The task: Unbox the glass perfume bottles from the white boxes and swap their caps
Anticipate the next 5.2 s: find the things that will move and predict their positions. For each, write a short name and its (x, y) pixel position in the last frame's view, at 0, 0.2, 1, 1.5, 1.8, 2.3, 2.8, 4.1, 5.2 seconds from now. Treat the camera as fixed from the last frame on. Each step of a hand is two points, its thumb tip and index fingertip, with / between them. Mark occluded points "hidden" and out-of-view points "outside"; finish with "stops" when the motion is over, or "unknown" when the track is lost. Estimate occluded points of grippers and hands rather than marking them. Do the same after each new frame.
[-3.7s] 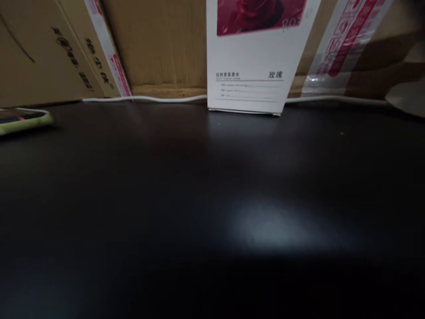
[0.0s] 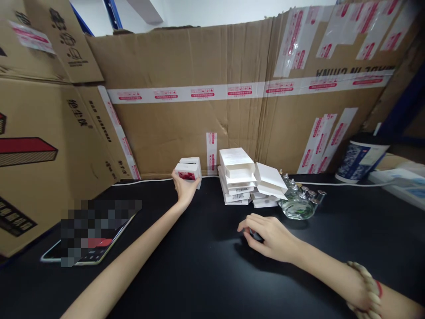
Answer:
white perfume box with rose picture: (188, 175) (195, 188) (230, 245) (230, 246) (231, 244) (228, 236) (227, 236) (230, 228) (222, 227)
left hand: (198, 178)/(176, 168) (207, 193)/(184, 177) (230, 254)/(232, 238) (231, 250)/(240, 234) (231, 251)/(240, 234) (232, 253)/(236, 249) (232, 258)/(229, 254) (227, 236)/(231, 220) (236, 251)/(242, 228)
right hand: (248, 234)/(241, 233) (246, 235)/(239, 232) (249, 257)/(242, 248) (246, 251)/(253, 252) (246, 253)/(247, 248) (248, 260)/(251, 255) (251, 260)/(244, 249) (245, 244)/(245, 242) (242, 244)/(239, 239)

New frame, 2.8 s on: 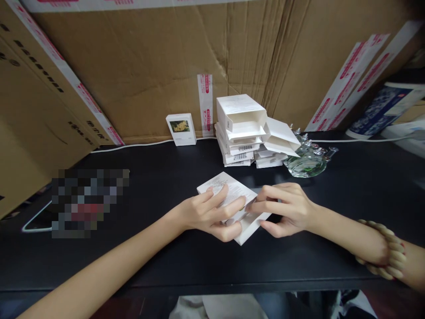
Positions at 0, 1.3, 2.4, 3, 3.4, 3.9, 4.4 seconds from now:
white perfume box with rose picture: (229, 198) (232, 189) (222, 189) (210, 182) (209, 179) (210, 181) (203, 173)
pink glass perfume bottle: hidden hidden hidden (233, 194) (239, 187) (248, 184) (252, 191)
gold perfume cap: hidden hidden (249, 200) (257, 200) (262, 186) (271, 175) (275, 176)
left hand: (234, 219)/(232, 217) (228, 198)/(232, 181) (238, 211)/(245, 189) (217, 208)/(222, 182) (216, 206)/(219, 178) (219, 202)/(221, 178) (210, 183)/(212, 167)
right hand: (258, 221)/(250, 210) (249, 205)/(249, 202) (245, 205)/(242, 200) (258, 205)/(257, 199) (263, 190)/(264, 188) (272, 176)/(273, 182) (275, 177)/(278, 184)

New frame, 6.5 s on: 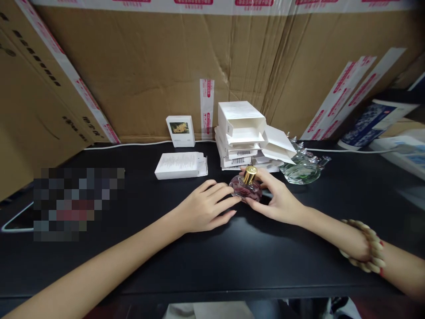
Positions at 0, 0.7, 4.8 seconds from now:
pink glass perfume bottle: (245, 189) (248, 197) (252, 197)
gold perfume cap: (250, 175) (260, 181) (257, 178)
right hand: (250, 200)/(243, 173) (251, 191)/(247, 174) (254, 192)/(253, 171)

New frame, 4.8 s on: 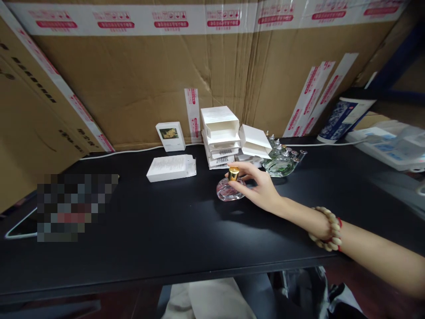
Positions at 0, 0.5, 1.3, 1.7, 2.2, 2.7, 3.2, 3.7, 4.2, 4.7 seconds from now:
pink glass perfume bottle: (230, 190) (230, 190) (233, 189) (242, 189) (261, 186) (274, 183) (275, 182) (280, 183) (288, 183) (288, 184)
gold perfume cap: (233, 173) (233, 174) (239, 174) (248, 176) (273, 163) (285, 160) (318, 128) (307, 140) (297, 147) (303, 143)
right hand: (232, 185)/(229, 167) (232, 185)/(228, 167) (238, 184)/(236, 168) (249, 183)/(242, 169) (272, 172)/(265, 154) (282, 168)/(281, 153) (310, 137)/(319, 123) (301, 147)/(308, 139) (293, 153)/(297, 145) (297, 149)/(303, 141)

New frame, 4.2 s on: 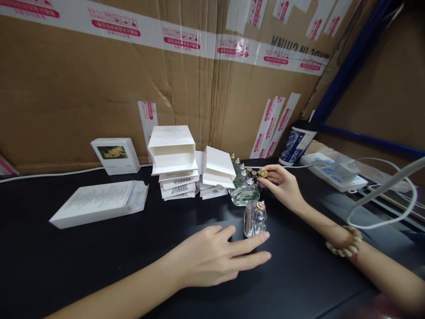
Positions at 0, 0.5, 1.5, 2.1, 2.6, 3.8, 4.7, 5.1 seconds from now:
pink glass perfume bottle: (255, 220) (255, 220) (250, 211) (251, 209) (251, 209) (251, 211) (248, 203) (249, 206)
gold perfume cap: (262, 174) (267, 170) (267, 178) (270, 180) (269, 182) hidden hidden (264, 184)
left hand: (239, 268)/(268, 256) (242, 273)/(266, 254) (232, 238)/(248, 217) (231, 238)/(243, 222) (230, 237)/(239, 227) (231, 237)/(245, 214) (230, 236)/(240, 219) (209, 282)/(215, 262)
right hand: (259, 181)/(262, 171) (263, 176)/(267, 168) (265, 181)/(262, 176) (266, 184)/(261, 179) (265, 184)/(261, 179) (262, 204)/(268, 198) (254, 210)/(269, 201) (266, 192)/(270, 200)

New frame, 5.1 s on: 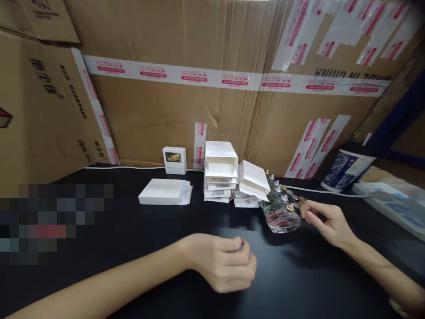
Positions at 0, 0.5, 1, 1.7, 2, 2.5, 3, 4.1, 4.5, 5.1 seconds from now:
white perfume box with rose picture: (163, 191) (172, 193) (186, 204) (193, 226) (190, 222) (181, 205) (172, 190) (171, 193) (174, 197) (169, 182)
white cardboard box liner: (185, 192) (186, 194) (204, 205) (218, 230) (218, 222) (214, 225) (216, 218) (271, 169) (257, 174) (263, 176)
left hand: (241, 274)/(247, 260) (182, 207)/(179, 176) (196, 223)/(186, 193) (205, 248)/(208, 208) (208, 242)/(208, 202) (198, 225)/(202, 199) (182, 204)/(181, 176) (180, 203)/(179, 183) (183, 208)/(183, 185) (172, 194)/(172, 167)
right hand: (303, 211)/(306, 221) (320, 205)/(315, 211) (304, 217)/(300, 219) (225, 236)/(219, 231) (226, 227)/(228, 219) (233, 239)/(239, 256) (244, 237)/(245, 248) (291, 177)/(296, 189) (279, 186)/(275, 191) (280, 193)/(276, 193)

